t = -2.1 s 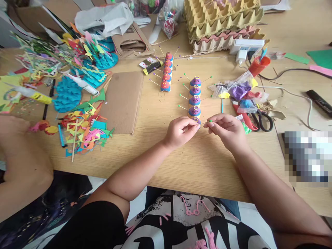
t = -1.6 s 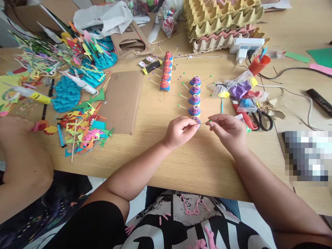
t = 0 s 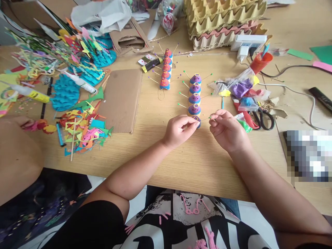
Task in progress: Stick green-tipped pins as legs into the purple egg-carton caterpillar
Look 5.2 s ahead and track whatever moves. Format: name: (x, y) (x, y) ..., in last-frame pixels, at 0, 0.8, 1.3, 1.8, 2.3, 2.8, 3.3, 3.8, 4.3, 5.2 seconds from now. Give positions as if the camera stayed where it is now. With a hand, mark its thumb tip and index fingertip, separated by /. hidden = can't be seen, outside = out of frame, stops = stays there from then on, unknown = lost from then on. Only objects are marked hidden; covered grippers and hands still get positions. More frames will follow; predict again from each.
right hand: (215, 118)/(218, 115) (209, 120)/(207, 119) (210, 119)/(208, 119) (208, 120)/(208, 120) (210, 120)/(207, 119) (210, 119)/(207, 118) (208, 120)/(207, 122) (208, 121)/(209, 122) (212, 117)/(209, 120) (213, 116)/(209, 120)

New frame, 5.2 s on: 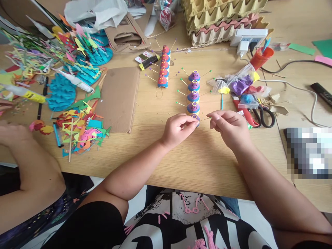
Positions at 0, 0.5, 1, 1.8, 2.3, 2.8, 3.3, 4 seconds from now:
green-tipped toothpick pin: (205, 119) (205, 119) (204, 121) (213, 116) (212, 117) (217, 109) (215, 99) (208, 102)
left hand: (199, 121)/(197, 125) (198, 122)/(197, 126) (200, 122)/(199, 126) (200, 123)/(199, 124) (199, 122)/(197, 128) (193, 117)/(192, 111) (197, 119)/(191, 103) (198, 119)/(192, 104)
right hand: (212, 114)/(208, 118) (211, 114)/(208, 120) (208, 118)/(211, 125) (211, 115)/(211, 119) (207, 118)/(208, 121) (212, 107)/(218, 113) (211, 99)/(215, 103) (202, 103)/(207, 107)

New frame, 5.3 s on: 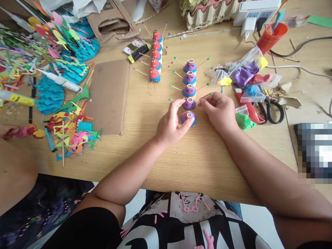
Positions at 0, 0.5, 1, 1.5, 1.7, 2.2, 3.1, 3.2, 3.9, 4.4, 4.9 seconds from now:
left hand: (192, 118)/(186, 101) (191, 123)/(186, 101) (190, 123)/(186, 102) (190, 123)/(188, 109) (190, 123)/(189, 112) (191, 122)/(190, 111) (191, 122)/(191, 112) (191, 122)/(191, 112) (191, 122)/(190, 112) (191, 121)/(190, 110) (192, 122)/(188, 105)
right hand: (198, 100)/(201, 103) (198, 102)/(202, 104) (198, 101)/(202, 104) (197, 101)/(202, 104) (196, 101)/(201, 104) (197, 100)/(201, 104) (196, 101)/(202, 105) (196, 101)/(202, 105) (197, 104)/(200, 107) (199, 104)/(200, 105) (199, 103)/(202, 94)

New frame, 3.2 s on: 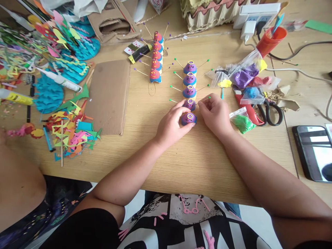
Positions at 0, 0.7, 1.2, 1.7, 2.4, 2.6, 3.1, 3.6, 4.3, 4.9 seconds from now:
purple egg-carton caterpillar: (189, 93) (190, 93) (190, 92) (190, 92) (191, 91) (191, 87) (190, 78) (190, 75) stops
green-tipped toothpick pin: (203, 101) (201, 102) (203, 102) (204, 101) (203, 80) stops
left hand: (191, 123)/(191, 113) (191, 123)/(190, 113) (191, 122)/(190, 112) (192, 123)/(188, 106) (179, 117)/(175, 111) (180, 117)/(178, 111) (181, 117)/(180, 109) (186, 117)/(187, 111) (191, 120)/(191, 117) (194, 122)/(193, 121)
right hand: (196, 103)/(202, 106) (197, 105)/(200, 108) (199, 105)/(200, 107) (199, 104)/(202, 95) (189, 118)/(196, 115) (190, 115)/(197, 119) (191, 117)/(191, 109) (187, 109)/(191, 119) (214, 91)/(187, 97) (216, 92)/(187, 94)

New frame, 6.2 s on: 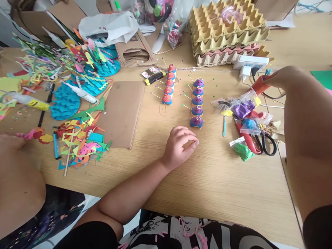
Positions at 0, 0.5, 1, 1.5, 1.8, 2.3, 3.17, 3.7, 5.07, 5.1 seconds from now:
green-tipped toothpick pin: hidden hidden (255, 89) (203, 146) stops
left hand: (198, 141)/(197, 142) (198, 141)/(197, 142) (197, 139)/(195, 141) (198, 139)/(197, 137) (202, 146)/(197, 141) stops
right hand: (264, 74)/(270, 80) (275, 64)/(272, 76) (257, 92)/(261, 96) (205, 147)/(200, 148) (205, 149)/(201, 152) (204, 152)/(203, 151) (205, 150)/(201, 152) (204, 149)/(201, 151) (203, 149)/(200, 153) (203, 149)/(200, 154)

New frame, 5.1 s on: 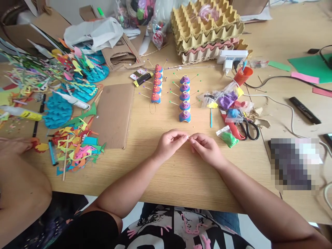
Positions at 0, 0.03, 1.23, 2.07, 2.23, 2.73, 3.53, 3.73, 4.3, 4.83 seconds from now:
green-tipped toothpick pin: (189, 138) (189, 138) (188, 138) (187, 137) (188, 135) (188, 136) (188, 136) (188, 135) (185, 134) (173, 110)
left hand: (188, 135)/(188, 137) (188, 136)/(187, 137) (186, 135)/(186, 140) (183, 131)/(184, 134) (181, 129)/(185, 130) (185, 132)/(186, 133) (185, 132)/(185, 133) (185, 132)/(185, 132) (189, 135)/(187, 135) (175, 108)/(173, 111)
right hand: (189, 139)/(189, 144) (189, 139)/(189, 145) (188, 139)/(187, 144) (186, 140)/(190, 143) (189, 137)/(191, 142) (188, 138)/(191, 143) (188, 139)/(190, 142) (188, 139)/(191, 142) (187, 139)/(189, 140) (189, 121)/(193, 110)

